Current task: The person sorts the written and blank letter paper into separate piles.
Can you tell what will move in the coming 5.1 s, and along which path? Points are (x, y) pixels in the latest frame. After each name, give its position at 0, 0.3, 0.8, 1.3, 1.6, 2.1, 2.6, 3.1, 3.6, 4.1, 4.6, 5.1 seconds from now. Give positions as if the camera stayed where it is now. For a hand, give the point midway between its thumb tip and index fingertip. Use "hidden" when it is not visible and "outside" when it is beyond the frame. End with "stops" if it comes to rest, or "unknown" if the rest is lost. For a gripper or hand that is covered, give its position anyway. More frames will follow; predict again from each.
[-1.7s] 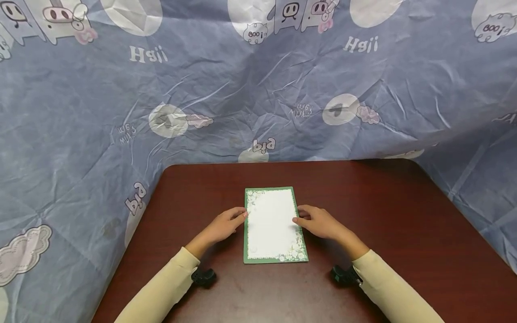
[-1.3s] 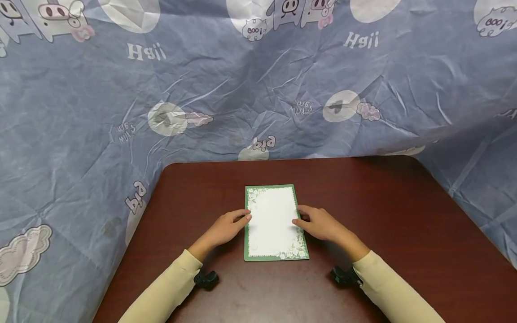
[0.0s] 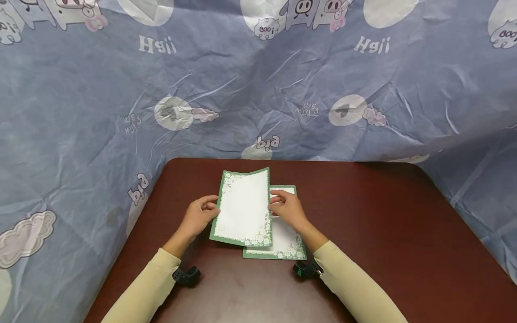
green-bordered letter paper: (243, 208) (221, 210) (209, 217) stops
green-bordered letter paper with writing: (281, 233) (281, 233) (281, 233) (281, 233) (281, 233) (281, 233) (273, 219) (292, 216) (324, 221) (338, 225) stops
left hand: (224, 203) (202, 206) (189, 215) (191, 209) (225, 204) (254, 210) (255, 212) (270, 211) (301, 214) (317, 221) (316, 217) (279, 207)
right hand: (274, 199) (253, 201) (239, 209) (250, 205) (276, 204) (302, 213) (303, 211) (323, 206) (357, 209) (370, 214) (370, 212) (328, 208)

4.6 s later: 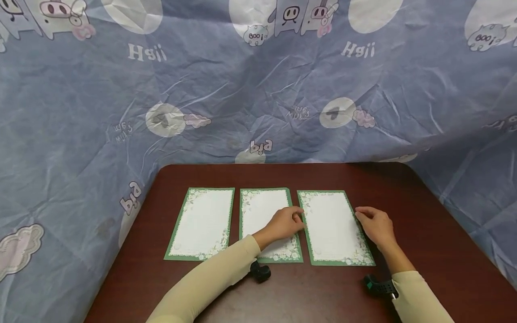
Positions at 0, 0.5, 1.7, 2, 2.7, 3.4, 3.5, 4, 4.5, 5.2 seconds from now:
green-bordered letter paper: (266, 221) (266, 221) (272, 223) (269, 221) (222, 215) (202, 224) stops
left hand: (310, 218) (273, 210) (254, 216) (247, 212) (201, 214) (179, 220) (180, 220) (194, 208) (240, 213) (251, 217)
right hand: (362, 211) (321, 209) (302, 213) (300, 211) (254, 209) (232, 219) (234, 220) (261, 212) (298, 213) (300, 215)

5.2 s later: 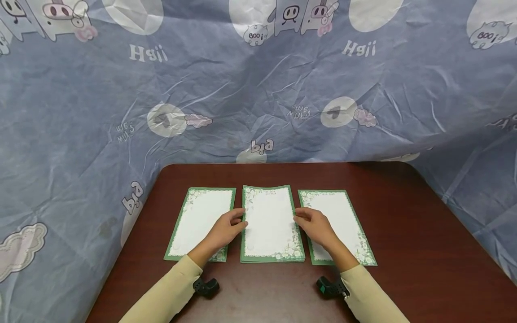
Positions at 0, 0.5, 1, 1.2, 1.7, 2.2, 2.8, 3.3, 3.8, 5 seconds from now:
green-bordered letter paper with writing: (270, 223) (275, 221) (307, 218) (319, 219) (334, 223) stops
green-bordered letter paper: hidden hidden (267, 220) (267, 220) (267, 220) (267, 220) (267, 220) (267, 220) (269, 223) (227, 217)
left hand: (252, 216) (255, 214) (286, 210) (296, 210) (313, 218) (313, 216) (271, 214) (251, 218) (251, 220) (206, 216)
right hand: (300, 215) (306, 210) (340, 209) (351, 209) (366, 216) (368, 215) (314, 216) (302, 218) (300, 217) (263, 208)

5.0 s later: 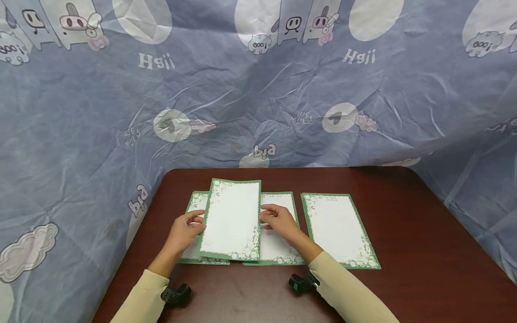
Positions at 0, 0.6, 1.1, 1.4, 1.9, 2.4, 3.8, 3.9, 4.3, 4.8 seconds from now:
green-bordered letter paper: (233, 219) (207, 225) (207, 224) (212, 221) stops
green-bordered letter paper with writing: (275, 235) (275, 235) (275, 235) (275, 235) (275, 235) (275, 235) (290, 221) (296, 222) (320, 223) (340, 227)
left hand: (211, 219) (186, 226) (184, 226) (200, 218) (240, 216) (254, 217) (269, 217) (274, 216) (299, 216) (316, 222)
right hand: (266, 211) (236, 218) (237, 219) (249, 218) (281, 214) (302, 215) (320, 210) (325, 212) (350, 215) (369, 218)

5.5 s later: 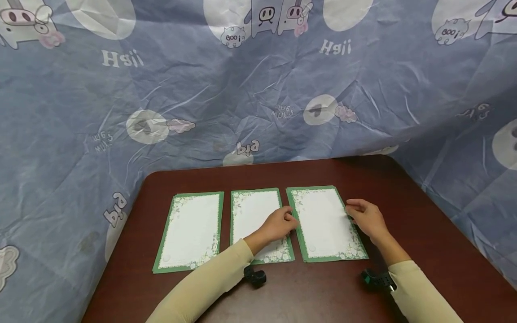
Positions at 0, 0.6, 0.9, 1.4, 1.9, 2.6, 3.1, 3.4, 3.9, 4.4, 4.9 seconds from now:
green-bordered letter paper: (256, 221) (256, 221) (256, 221) (256, 221) (254, 227) (252, 223) (237, 215) (217, 220) (194, 227) stops
left hand: (301, 215) (274, 209) (249, 204) (236, 209) (238, 211) (237, 211) (218, 209) (199, 215) (175, 223) (169, 225) (201, 219)
right hand: (353, 204) (314, 208) (295, 212) (289, 213) (288, 214) (285, 210) (268, 207) (250, 209) (228, 216) (223, 219) (243, 211)

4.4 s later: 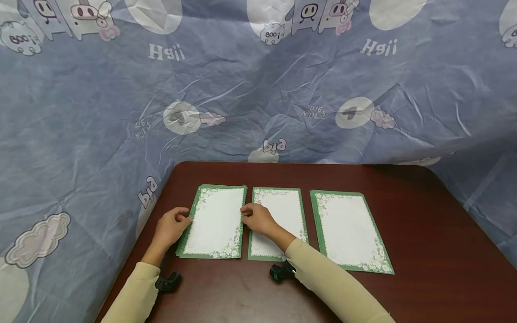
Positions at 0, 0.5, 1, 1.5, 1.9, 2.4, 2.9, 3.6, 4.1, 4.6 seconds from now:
green-bordered letter paper with writing: (279, 220) (279, 220) (279, 220) (278, 225) (280, 225) (293, 223) (331, 223) (351, 233) stops
left hand: (195, 214) (225, 212) (253, 210) (260, 211) (259, 212) (273, 213) (308, 212) (326, 222) (317, 212) (280, 206)
right hand: (246, 215) (266, 209) (306, 212) (311, 217) (311, 214) (326, 213) (364, 215) (388, 226) (374, 219) (337, 217)

